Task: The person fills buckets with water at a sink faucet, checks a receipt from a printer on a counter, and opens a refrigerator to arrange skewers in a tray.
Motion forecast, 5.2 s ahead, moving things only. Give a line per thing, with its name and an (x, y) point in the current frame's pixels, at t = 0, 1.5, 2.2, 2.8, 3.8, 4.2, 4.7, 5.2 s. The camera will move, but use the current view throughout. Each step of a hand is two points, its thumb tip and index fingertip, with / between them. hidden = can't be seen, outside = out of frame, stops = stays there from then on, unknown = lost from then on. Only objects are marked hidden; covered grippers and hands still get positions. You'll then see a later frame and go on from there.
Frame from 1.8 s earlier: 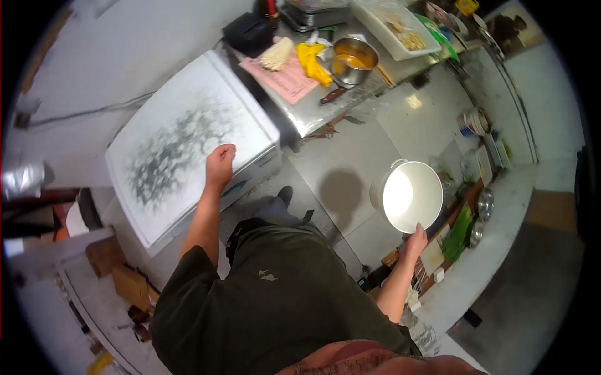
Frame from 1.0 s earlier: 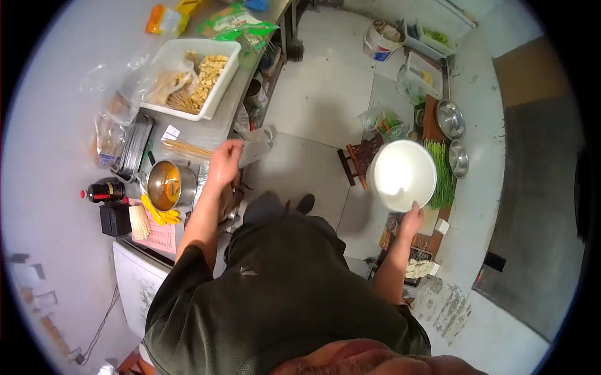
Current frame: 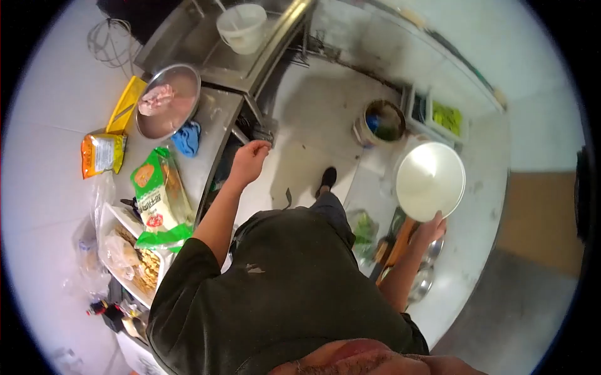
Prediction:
small white bucket with thin handle: (429, 182) outside (249, 1) (245, 13) (245, 18) (244, 12) stops
large white bucket with red label: (242, 27) (240, 33) (234, 45) stops
curved metal faucet spout: hidden (199, 5) (199, 5) (199, 5) (186, 7) outside stops
left hand: (266, 149)/(267, 146) (241, 36)/(240, 41) (227, 56)/(231, 63) outside outside (232, 31)/(230, 36) (384, 136)/(384, 137) (356, 151)/(353, 150)
right hand: (440, 212)/(438, 208) outside outside (260, 9)/(265, 12) (263, 12)/(264, 13) outside outside (264, 2)/(266, 3)

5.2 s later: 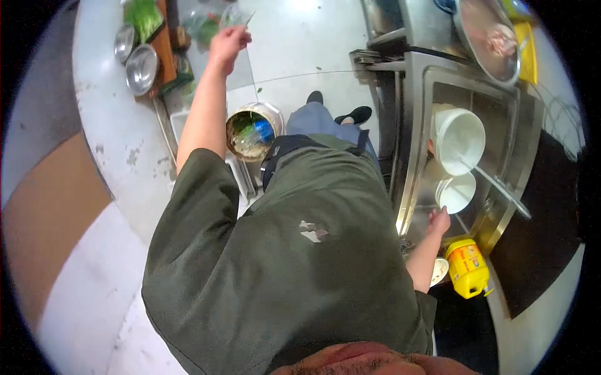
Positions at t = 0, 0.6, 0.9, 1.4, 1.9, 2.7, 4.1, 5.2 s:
curved metal faucet spout: (514, 201) (514, 201) (514, 201) (514, 201) (514, 201) (514, 201) (524, 221) (529, 218)
left hand: (243, 28)/(248, 32) (233, 134)/(236, 139) (216, 130)/(220, 134) (232, 138)/(235, 143) (236, 130)/(238, 135) (247, 98)/(246, 101) (248, 99)/(246, 105) (229, 108)/(231, 112)
right hand: (445, 206)/(442, 206) (446, 205)/(443, 207) (449, 194)/(446, 196) (452, 182)/(452, 184) (451, 189)/(449, 189) (438, 211)/(435, 213) (514, 233)/(521, 236) (493, 162)/(499, 161)

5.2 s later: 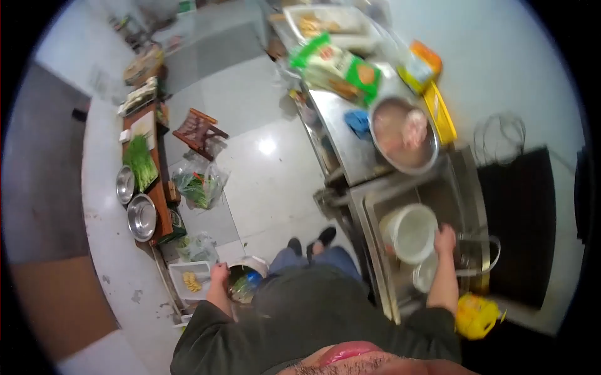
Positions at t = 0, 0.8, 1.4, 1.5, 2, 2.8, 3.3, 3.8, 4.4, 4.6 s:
large white bucket with red label: (410, 232) (402, 232) (415, 224) (415, 223) (423, 223) (355, 105) (209, 4) outside (232, 10) (239, 15)
left hand: (224, 262)/(225, 266) (211, 264)/(211, 269) (238, 230)/(236, 235) (239, 225)/(238, 229) (230, 191)/(227, 194) (153, 181)/(154, 187) (141, 102)/(143, 105) (134, 114)/(134, 119) (130, 46)/(128, 50) (167, 3)/(166, 6)
right hand: (438, 230)/(445, 225) (403, 200)/(405, 199) (422, 230)/(425, 226) (427, 238)/(431, 234) (443, 238)/(447, 242) (426, 59)/(440, 59) outside outside/(225, 0) (231, 8)/(235, 10) (236, 11)/(239, 14)

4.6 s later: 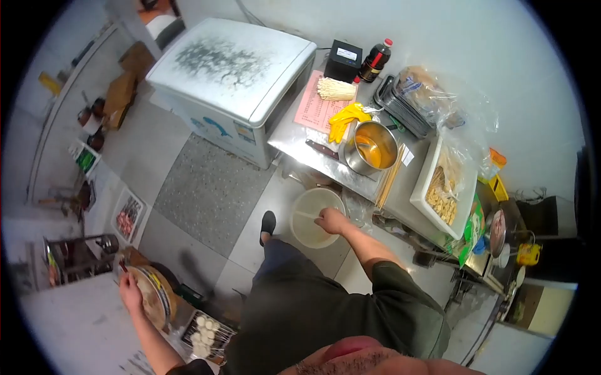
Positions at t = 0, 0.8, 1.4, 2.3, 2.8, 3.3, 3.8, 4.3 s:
large white bucket with red label: (317, 217) (319, 219) (323, 226) (326, 240) (328, 222) (314, 222) (251, 210) (179, 154)
white paper receipt: (347, 54) (347, 54) (347, 53) (342, 46) (321, 112) stops
left hand: (130, 275)/(132, 276) (277, 55)/(274, 61) (342, 48)/(336, 50) (335, 40)/(333, 42) (315, 104)/(311, 103) (294, 86)/(294, 88) (122, 133)/(125, 134) (69, 139)/(71, 141)
right hand: (316, 221)/(323, 220) (331, 234)/(329, 241) (330, 248)/(325, 254) (333, 263)/(329, 269) (337, 246)/(333, 250) (325, 245)/(321, 249) (268, 213)/(267, 220) (186, 157)/(190, 160)

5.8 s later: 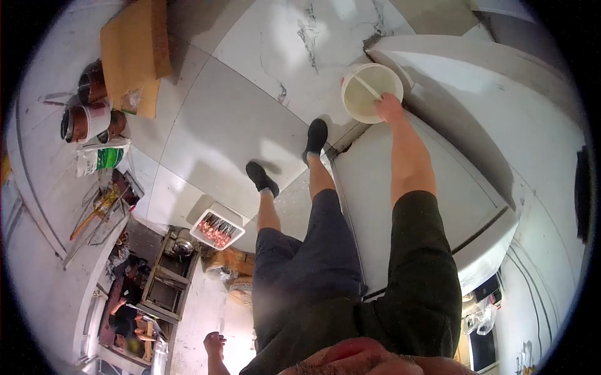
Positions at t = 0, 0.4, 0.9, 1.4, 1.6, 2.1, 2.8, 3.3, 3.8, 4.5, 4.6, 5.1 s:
large white bucket with red label: (372, 93) (376, 88) (383, 104) (383, 104) hidden hidden hidden hidden hidden hidden hidden hidden
left hand: (215, 333)/(217, 332) (207, 326)/(208, 325) (171, 271)/(173, 268) (329, 328)/(325, 322) (380, 344)/(381, 341) (406, 343)/(406, 342) (416, 345)/(416, 344) (432, 335)/(432, 334) (439, 330)/(439, 329) (450, 324)/(451, 323) (452, 324)/(452, 323) (429, 326)/(428, 325)
right hand: (377, 100)/(382, 99) (369, 108)/(374, 105) (315, 260)/(322, 246) (336, 314)/(334, 312) (312, 317)/(312, 318) (343, 334)/(340, 333) (365, 322)/(366, 321) (398, 328)/(396, 327) (397, 324)/(396, 324) (447, 321)/(447, 320) (453, 319)/(452, 318) (468, 298)/(467, 296)

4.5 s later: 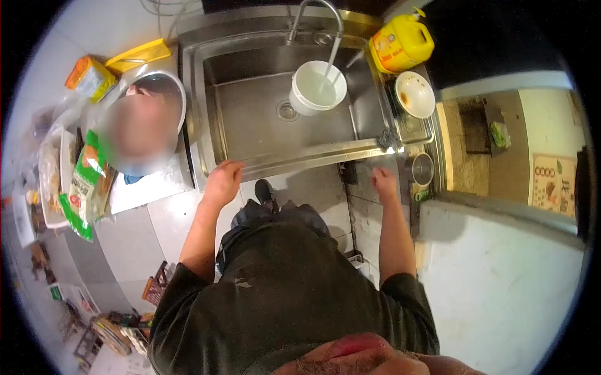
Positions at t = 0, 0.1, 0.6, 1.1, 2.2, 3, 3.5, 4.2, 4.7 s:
left hand: (239, 172)/(241, 167) (224, 165)/(226, 160) (242, 266)/(243, 265) (291, 281)/(289, 280) (300, 282)/(298, 281) (295, 282)/(293, 281) (293, 283)/(293, 280) (297, 278)/(297, 277) (304, 278)/(305, 278)
right hand: (375, 170)/(373, 171) (375, 142)/(373, 145) (341, 77)/(342, 81) (342, 80)/(339, 86) (336, 59)/(336, 58) (333, 52)/(331, 51) (328, 52)/(327, 56) (316, 35)/(311, 29) (309, 35)/(302, 28)

